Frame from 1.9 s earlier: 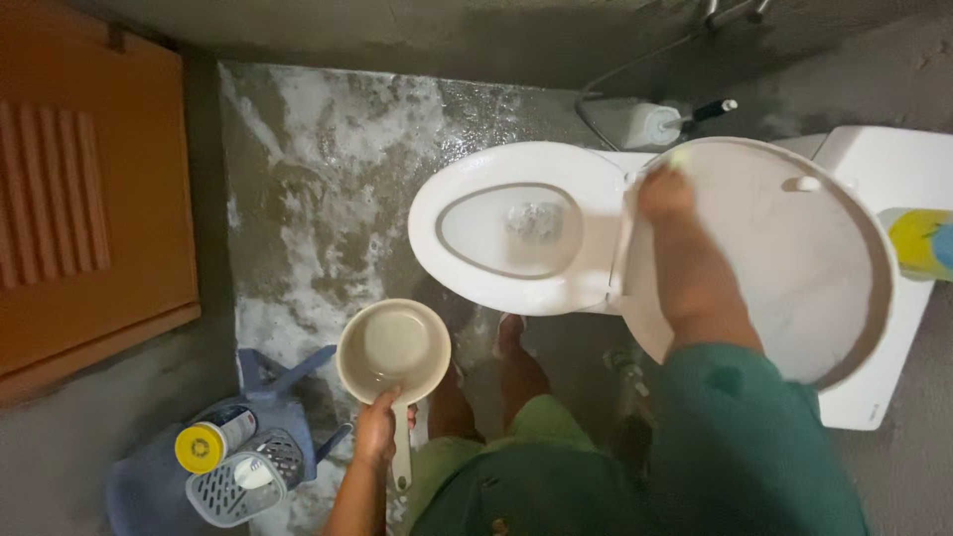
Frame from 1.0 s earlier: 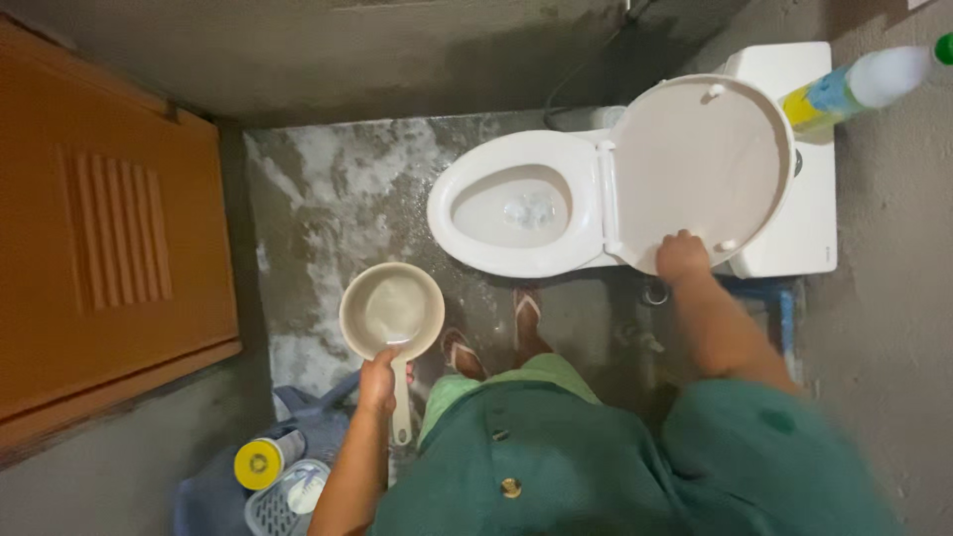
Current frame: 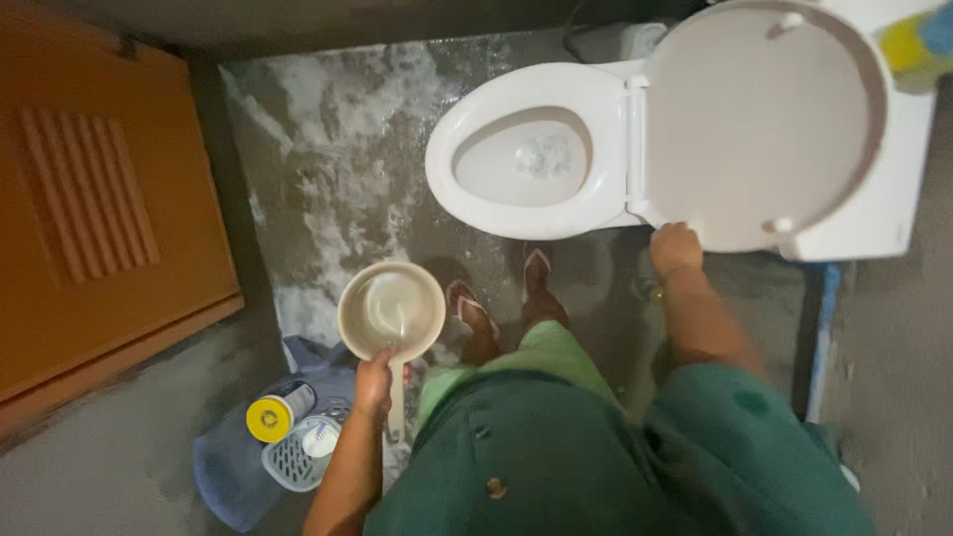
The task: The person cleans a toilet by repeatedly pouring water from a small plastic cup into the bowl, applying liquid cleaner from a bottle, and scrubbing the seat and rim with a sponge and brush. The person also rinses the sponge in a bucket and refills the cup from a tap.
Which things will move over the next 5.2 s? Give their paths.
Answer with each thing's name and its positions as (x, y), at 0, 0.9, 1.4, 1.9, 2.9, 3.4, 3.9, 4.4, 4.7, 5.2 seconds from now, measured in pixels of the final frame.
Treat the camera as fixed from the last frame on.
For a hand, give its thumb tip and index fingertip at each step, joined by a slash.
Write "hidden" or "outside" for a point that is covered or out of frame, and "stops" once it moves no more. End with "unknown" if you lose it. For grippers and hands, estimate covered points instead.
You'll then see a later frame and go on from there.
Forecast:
beige plastic water dipper: (392, 313) (448, 260) (434, 277) (422, 278) (398, 290) (402, 291) (385, 309) (365, 343) (350, 326) (387, 307)
green sponge: (721, 131) (610, 129) (575, 170) (541, 211) (568, 205) (449, 119) (528, 122) (672, 129) (837, 136) hidden
white toilet seat: (526, 152) (526, 152) (526, 152) (526, 152) (526, 152) (526, 152) (521, 150) (570, 133) (741, 144) (746, 131)
left hand: (394, 346)/(402, 345) (450, 284)/(455, 287) (435, 300)/(443, 301) (421, 305)/(427, 305) (402, 314)/(411, 315) (406, 313)/(412, 312) (390, 333)/(398, 331) (369, 375)/(381, 370) (355, 363)/(364, 359) (395, 343)/(403, 339)
right hand: (662, 244)/(668, 241) (608, 140)/(605, 136) (482, 102)/(478, 95) (539, 222)/(537, 211) (566, 206)/(561, 203) (463, 130)/(457, 121) (395, 158)/(397, 156) (551, 160)/(555, 159) (781, 158)/(792, 165) (780, 35)/(788, 33)

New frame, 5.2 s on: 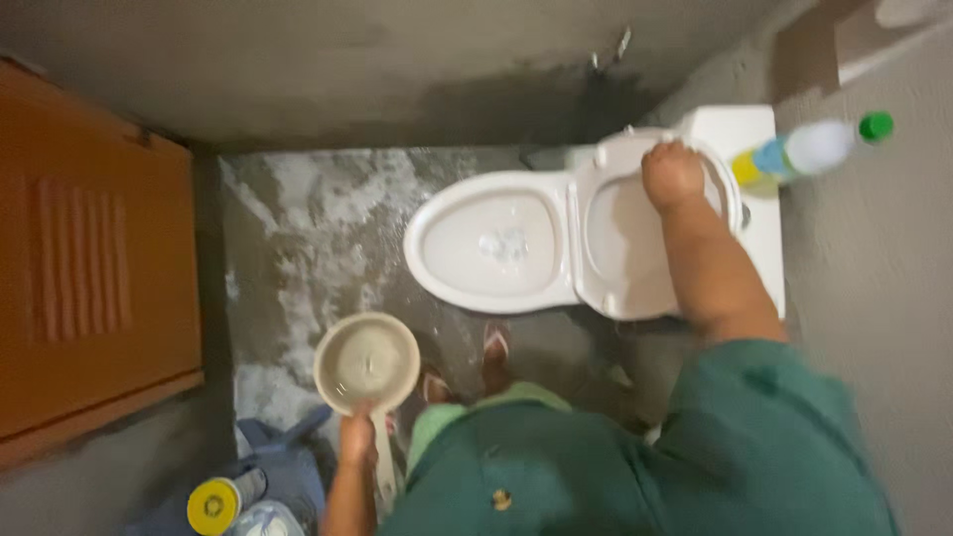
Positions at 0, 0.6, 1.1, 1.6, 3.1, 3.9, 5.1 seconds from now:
beige plastic water dipper: (366, 366) (370, 351) (351, 369) (375, 373) (392, 359) (574, 219) (507, 240)
green sponge: hidden hidden (655, 290) (579, 261) (651, 157) (659, 236) (734, 265)
left hand: (372, 400)/(379, 398) (373, 392)/(379, 388) (346, 401)/(351, 398) (373, 398)/(379, 398) (391, 385)/(396, 384) (537, 257)/(517, 212) (488, 278)/(487, 278)
right hand: (658, 166)/(664, 166) (673, 188)/(678, 191) (634, 311)/(638, 307) (575, 278)/(576, 274) (615, 174)/(621, 169) (671, 247)/(668, 240) (740, 279)/(744, 266)

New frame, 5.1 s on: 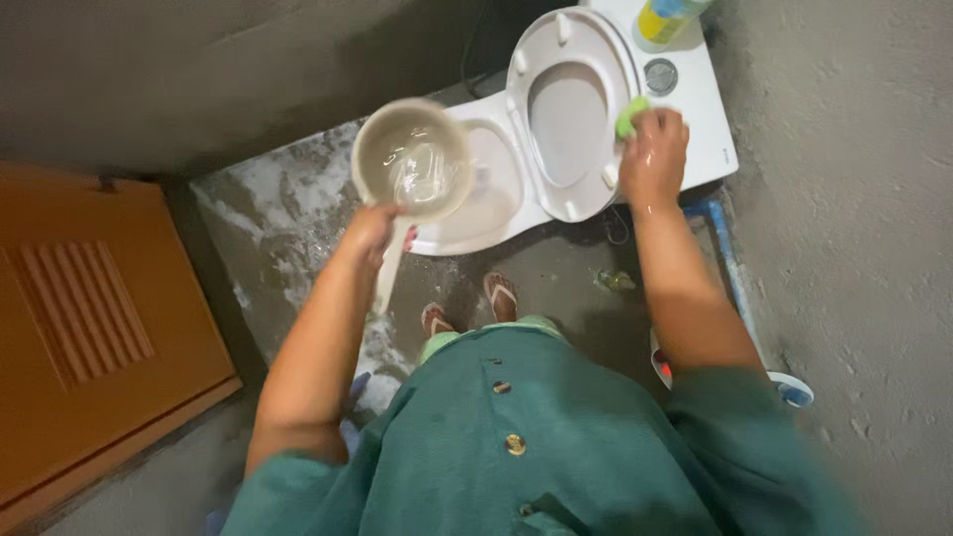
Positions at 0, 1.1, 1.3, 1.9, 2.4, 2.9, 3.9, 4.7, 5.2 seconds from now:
beige plastic water dipper: (412, 164) (338, 293) (349, 311) (346, 345) (336, 330) (321, 342) (337, 318) (340, 308) (344, 323)
green sponge: (633, 118) (509, 75) (484, 188) (419, 239) (401, 246) (501, 101) (394, 195) (452, 241) hidden
left hand: (404, 207)/(408, 208) (347, 328)/(355, 325) (359, 336)/(368, 336) (352, 367)/(360, 367) (340, 353)/(346, 350) (329, 355)/(334, 352) (345, 335)/(345, 334) (350, 324)/(354, 323) (353, 341)/(360, 339)
right hand: (643, 131)/(643, 115) (522, 84)/(515, 71) (493, 184)/(486, 176) (432, 240)/(428, 233) (405, 250)/(402, 245) (479, 106)/(483, 98) (393, 213)/(395, 212) (444, 224)/(449, 227) (506, 170)/(513, 167)

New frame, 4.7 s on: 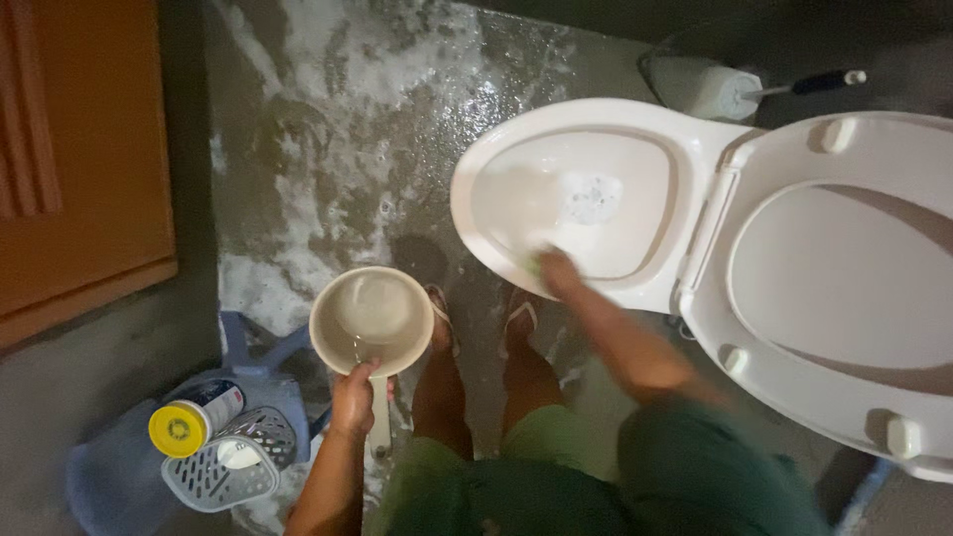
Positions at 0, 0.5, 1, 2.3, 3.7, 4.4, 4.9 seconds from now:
beige plastic water dipper: (371, 323) (364, 340) (374, 339) (304, 359) (385, 332) (382, 350) (363, 366)
green sponge: (536, 264) hidden hidden (548, 292) (647, 263) (684, 279) (709, 289)
left hand: (377, 358)/(380, 352) (369, 377)/(377, 373) (376, 381)/(383, 373) (307, 397)/(320, 391) (386, 371)/(392, 367) (384, 386)/(390, 380) (362, 409)/(369, 401)
right hand: (539, 239)/(540, 242) (657, 220)/(664, 218) (576, 273)/(579, 270) (543, 298)/(549, 287) (635, 286)/(640, 278) (682, 261)/(687, 257) (678, 291)/(682, 290)

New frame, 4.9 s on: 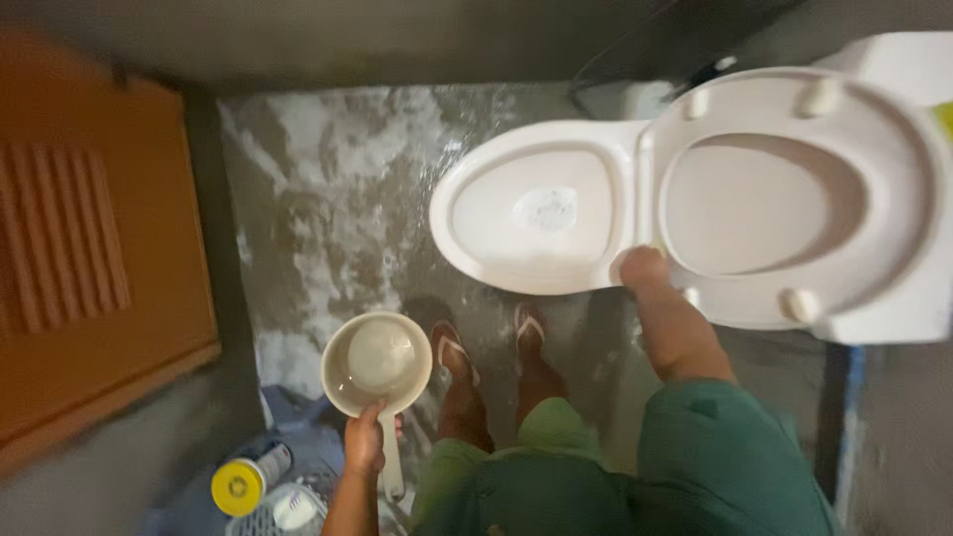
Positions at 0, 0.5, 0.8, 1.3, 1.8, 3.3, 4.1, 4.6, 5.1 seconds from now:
beige plastic water dipper: (377, 366) (513, 260) (817, 160) outside (540, 216) (428, 308) (446, 315) (399, 328) (355, 377)
green sponge: (655, 252) (700, 272) (738, 256) (829, 219) outside (922, 318) (898, 339) (724, 365) (578, 285)
left hand: (382, 400)/(387, 396) (475, 312)/(472, 320) (733, 227)/(671, 124) outside (521, 292)/(513, 282) (432, 366)/(436, 359) (449, 369)/(452, 365) (404, 384)/(411, 378) (363, 411)/(371, 408)
right hand: (630, 259)/(635, 259) (717, 287)/(710, 271) (830, 196)/(820, 179) outside outside (917, 335)/(922, 309) (897, 339)/(889, 333) (724, 374)/(723, 363) (576, 282)/(569, 280)

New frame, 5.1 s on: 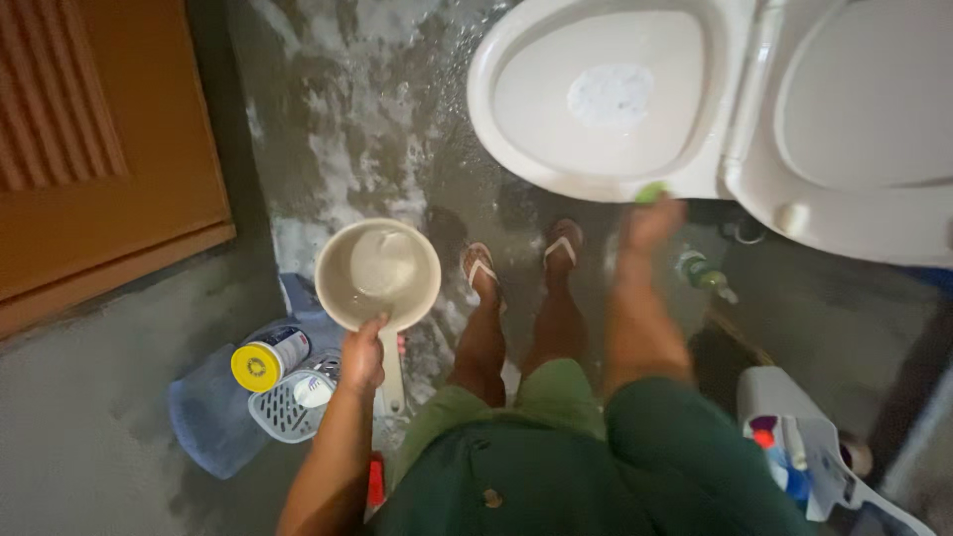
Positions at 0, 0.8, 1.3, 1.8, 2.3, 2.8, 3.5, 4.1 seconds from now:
beige plastic water dipper: (377, 277) (393, 273) (395, 283) (386, 284) (426, 272) (773, 104) (751, 14) (704, 58)
green sponge: (651, 194) (585, 177) (614, 170) (467, 75) (675, 164) (708, 182) hidden hidden
left hand: (385, 315)/(394, 313) (399, 306)/(410, 307) (401, 318)/(410, 317) (392, 313)/(402, 311) (424, 313)/(427, 304) (675, 215)/(600, 83) (687, 122)/(657, 84) (564, 142)/outside
right hand: (648, 190)/(639, 187) (581, 191)/(586, 171) (609, 174)/(610, 170) (484, 76)/(479, 68) (688, 169)/(692, 177) (750, 138)/(746, 99) (781, 17)/(751, 33) (633, 43)/(602, 44)

